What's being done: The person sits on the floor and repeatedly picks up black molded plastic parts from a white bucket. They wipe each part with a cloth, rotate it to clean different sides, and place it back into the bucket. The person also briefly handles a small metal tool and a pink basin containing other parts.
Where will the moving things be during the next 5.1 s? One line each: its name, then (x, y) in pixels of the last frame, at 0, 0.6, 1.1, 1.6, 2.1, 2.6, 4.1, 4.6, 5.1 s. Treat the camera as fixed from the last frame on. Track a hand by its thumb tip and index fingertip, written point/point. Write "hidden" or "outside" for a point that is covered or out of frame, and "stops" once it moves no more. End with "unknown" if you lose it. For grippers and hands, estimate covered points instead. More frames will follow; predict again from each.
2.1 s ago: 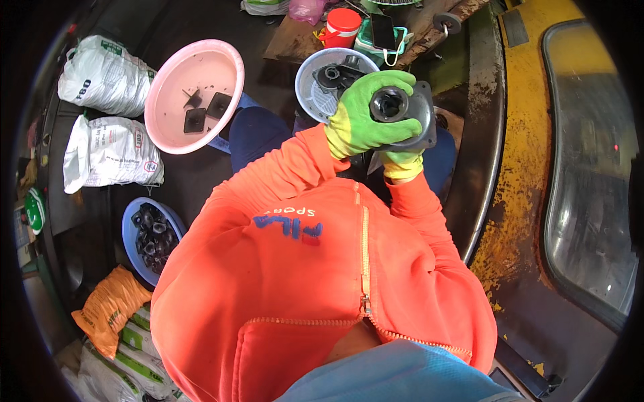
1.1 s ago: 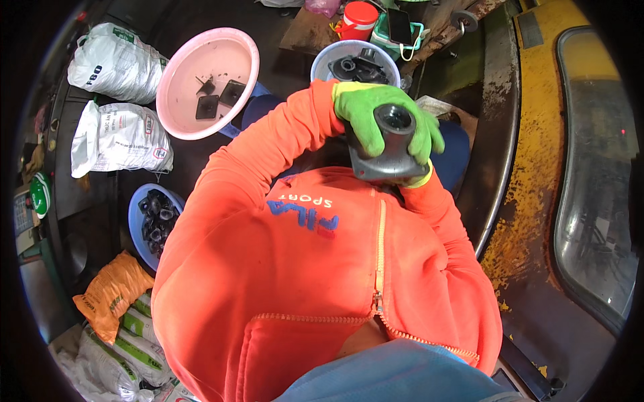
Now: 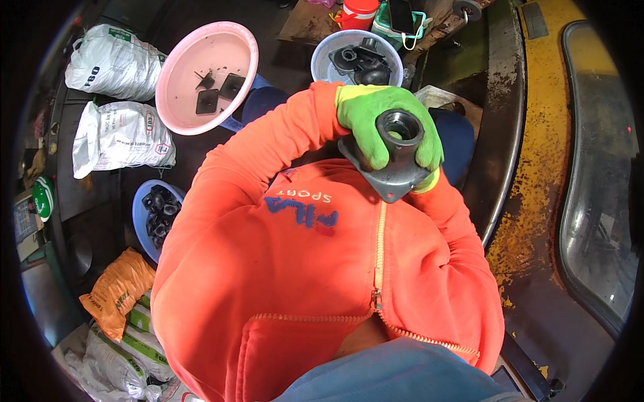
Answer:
black plastic horn part: (393, 153) (416, 119) (355, 55) (373, 54) (355, 69) (373, 62) (437, 101) (404, 85) (374, 73)
black plastic horn part: hidden hidden hidden hidden hidden hidden hidden (417, 47) (218, 74)
yellow sliding machine door with window: (594, 186) (594, 186) (594, 186) (594, 186) (614, 204) hidden hidden hidden hidden
left hand: (386, 168)/(429, 153) (419, 134)/(435, 99) (384, 70)/(391, 55) (388, 77)/(388, 53) (373, 64)/(381, 46) (396, 37)/(411, 48) (502, 83)/(494, 102) (398, 83)/(405, 58) (224, 72)/(225, 71)
right hand: (364, 145)/(374, 110) (385, 117)/(399, 86) (400, 103)/(380, 111) (537, 310)/(554, 301) (548, 384)/(549, 380) unknown

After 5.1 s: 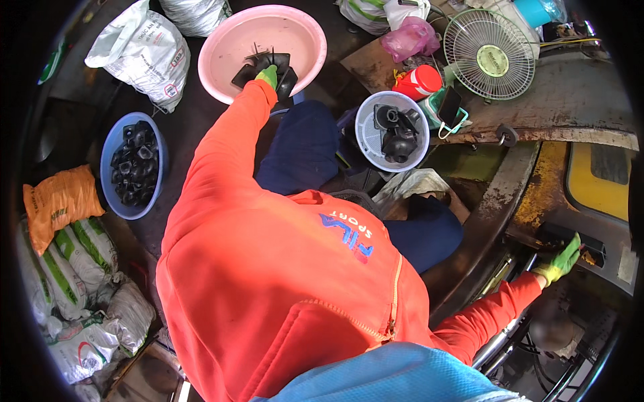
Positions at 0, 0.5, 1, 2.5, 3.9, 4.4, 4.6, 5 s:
black plastic horn part: (270, 66) (276, 81) stops
black plastic horn part: (286, 82) (325, 63) (357, 146) (339, 150) (334, 151) (333, 145) (335, 146) (341, 147)
metal trimming knife: hidden hidden (509, 271) (475, 362) stops
yellow sliding machine door with window: (594, 196) (598, 208) (588, 257) (574, 334) (529, 316) stops
left hand: (273, 66)/(273, 65) (328, 64)/(326, 52) (368, 160)/(372, 150) (348, 143)/(345, 147) (337, 159)/(338, 157) (335, 149)/(336, 147) (337, 150)/(338, 148) (347, 149)/(350, 148)
right hand: (577, 240)/(576, 232) (563, 239)/(559, 233) (535, 289)/(538, 277) (482, 388)/(499, 375) (482, 389)/(494, 377) (483, 389)/(495, 375) (482, 389)/(495, 375) (483, 390)/(496, 380)

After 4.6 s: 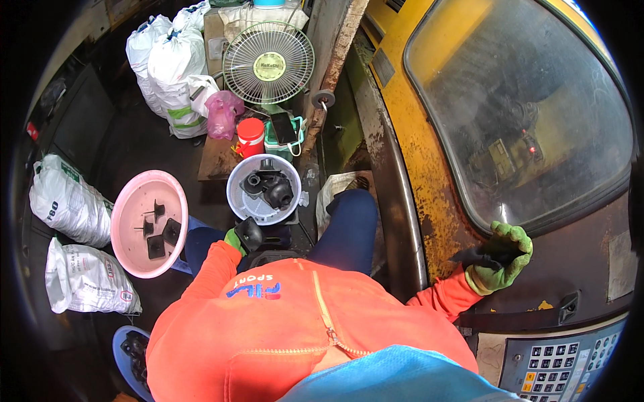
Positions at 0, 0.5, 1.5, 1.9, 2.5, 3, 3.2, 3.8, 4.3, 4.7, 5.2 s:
black plastic horn part: (250, 234) (247, 232) (282, 199) (277, 198) (263, 207) (259, 207) (259, 198) (259, 191) (258, 187) (274, 201) (265, 200)
metal trimming knife: (479, 258) (479, 257) (305, 227) (310, 233) (290, 198) (287, 202) (287, 203) (302, 237) (311, 227) (293, 200) (292, 194)
left hand: (254, 235)/(253, 233) (253, 228)/(254, 226) (290, 214)/(284, 178) (256, 188)/(259, 159) (246, 183)/(272, 182) (250, 191)/(268, 174) (253, 195)/(265, 163) (266, 203)/(257, 154) (268, 206)/(238, 155) (231, 189)/(274, 167) (245, 179)/(273, 169)
right hand: (524, 263)/(518, 241) (525, 263)/(525, 243) (298, 191)/(289, 195) (299, 192)/(290, 195) (294, 202)/(289, 193) (289, 207)/(285, 198) (287, 209)/(283, 201) (285, 204)/(277, 216) (296, 185)/(280, 202) (296, 192)/(281, 185) (297, 199)/(292, 191)

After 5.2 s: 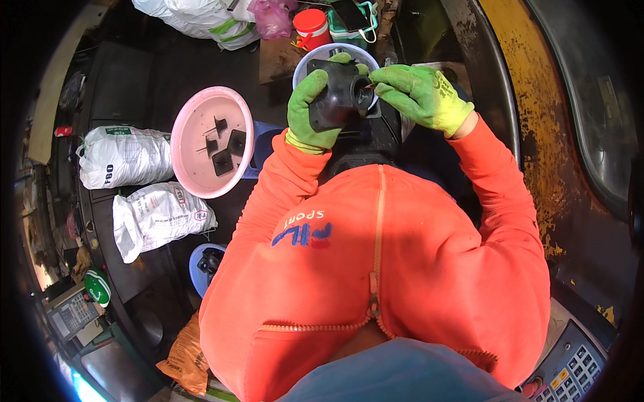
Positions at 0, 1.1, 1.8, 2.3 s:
black plastic horn part: (339, 94) (329, 90) (293, 82) (240, 168)
metal trimming knife: (374, 85) (391, 141) (416, 84) (388, 98)
left hand: (309, 73)/(345, 57) (343, 118)/(311, 48) (280, 92)/(280, 40) (218, 173)/(225, 156)
right hand: (382, 92)/(374, 82) (366, 104)/(361, 119) (415, 25)/(397, 27) (382, 60)/(369, 62)

